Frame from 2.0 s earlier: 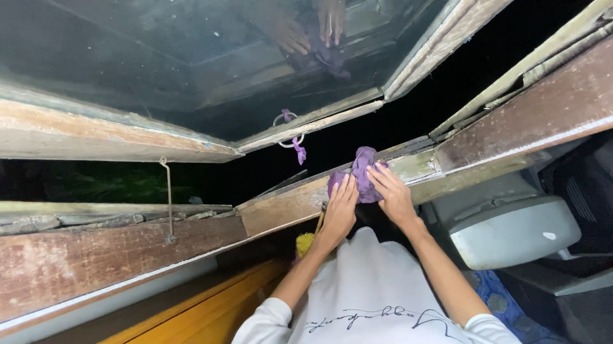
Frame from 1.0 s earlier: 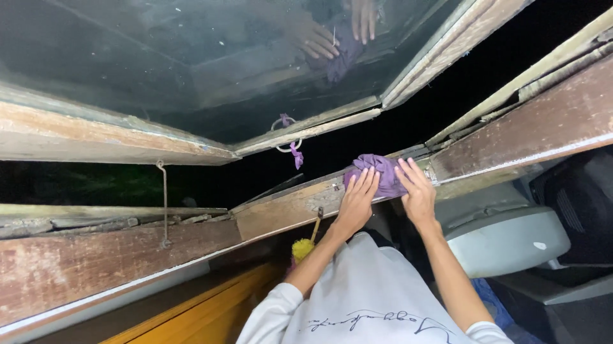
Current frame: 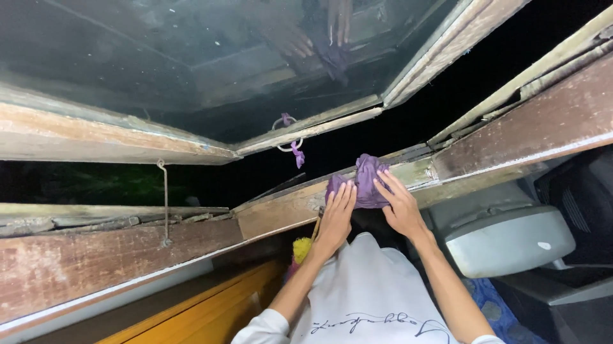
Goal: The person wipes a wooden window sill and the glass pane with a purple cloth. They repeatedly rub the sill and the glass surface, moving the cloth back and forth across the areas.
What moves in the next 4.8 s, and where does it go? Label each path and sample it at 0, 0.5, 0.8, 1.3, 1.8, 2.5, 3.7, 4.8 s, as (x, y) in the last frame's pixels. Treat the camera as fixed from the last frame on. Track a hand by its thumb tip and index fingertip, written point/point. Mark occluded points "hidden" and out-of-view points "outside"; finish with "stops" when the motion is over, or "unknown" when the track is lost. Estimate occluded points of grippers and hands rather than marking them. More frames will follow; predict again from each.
purple cloth: (361, 183) (368, 177) (370, 175) (377, 173) (362, 181) (361, 182) (347, 190) (276, 220)
left hand: (346, 217)/(356, 186) (367, 204)/(371, 178) (378, 207)/(374, 180) (386, 207)/(379, 177) (374, 217)/(363, 186) (371, 215)/(360, 186) (345, 204)/(322, 164) (270, 245)/(255, 221)
right hand: (390, 202)/(373, 182) (384, 184)/(385, 168) (385, 184)/(384, 168) (396, 181)/(396, 165) (382, 188)/(377, 173) (379, 188)/(375, 174) (352, 180)/(343, 172) (292, 229)/(272, 217)

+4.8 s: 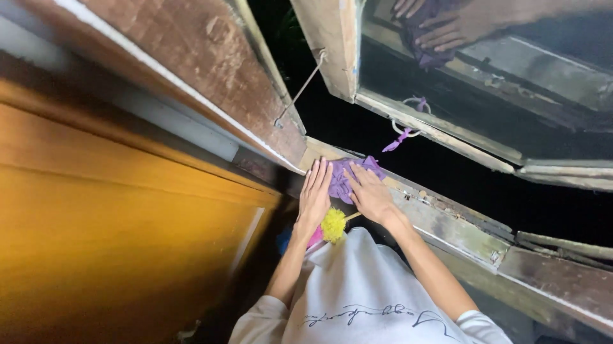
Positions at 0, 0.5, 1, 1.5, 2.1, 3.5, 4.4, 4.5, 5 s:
purple cloth: (345, 178) (336, 175) (332, 165) (332, 161) (334, 162) (342, 160) (342, 163) (333, 156) (337, 165)
left hand: (321, 191)/(330, 163) (330, 200)/(326, 169) (333, 180)/(325, 156) (328, 175)/(324, 150) (325, 179)/(330, 152) (331, 180)/(339, 155) (326, 187)/(339, 159) (320, 176)/(330, 150) (325, 185)/(335, 163)
right hand: (350, 195)/(343, 172) (348, 190)/(338, 174) (346, 178)/(334, 163) (343, 173)/(332, 161) (342, 174)/(331, 162) (348, 177)/(339, 160) (344, 180)/(338, 164) (335, 171)/(328, 154) (343, 185)/(334, 165)

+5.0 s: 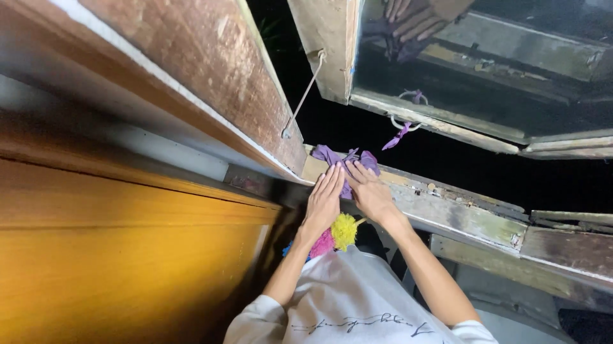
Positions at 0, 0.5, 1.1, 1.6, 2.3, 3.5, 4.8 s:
left hand: (335, 193)/(343, 168) (327, 194)/(336, 166) (323, 189)/(327, 162) (325, 164)/(333, 137) (325, 176)/(334, 146) (325, 176)/(332, 150) (325, 179)/(331, 152)
right hand: (353, 190)/(341, 170) (348, 189)/(336, 171) (353, 184)/(340, 167) (348, 174)/(341, 162) (355, 179)/(345, 170) stops

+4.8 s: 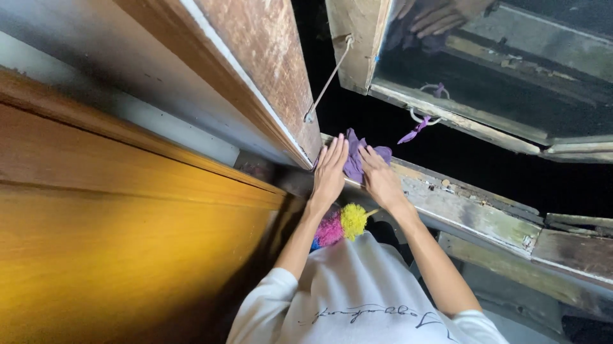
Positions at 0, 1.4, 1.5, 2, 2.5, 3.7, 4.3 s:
purple cloth: (354, 158) (357, 164) (355, 161) (357, 162) (313, 159) (282, 135) (275, 123)
left hand: (339, 169)/(348, 142) (341, 180)/(351, 155) (342, 177)/(351, 152) (339, 177)/(351, 158) (299, 178)/(309, 168) (263, 141)/(257, 142) (254, 134)/(257, 127)
right hand: (365, 173)/(355, 155) (372, 186)/(362, 166) (369, 182)/(359, 163) (371, 180)/(361, 166) (327, 166)/(319, 153) (289, 160)/(293, 137) (283, 157)/(287, 130)

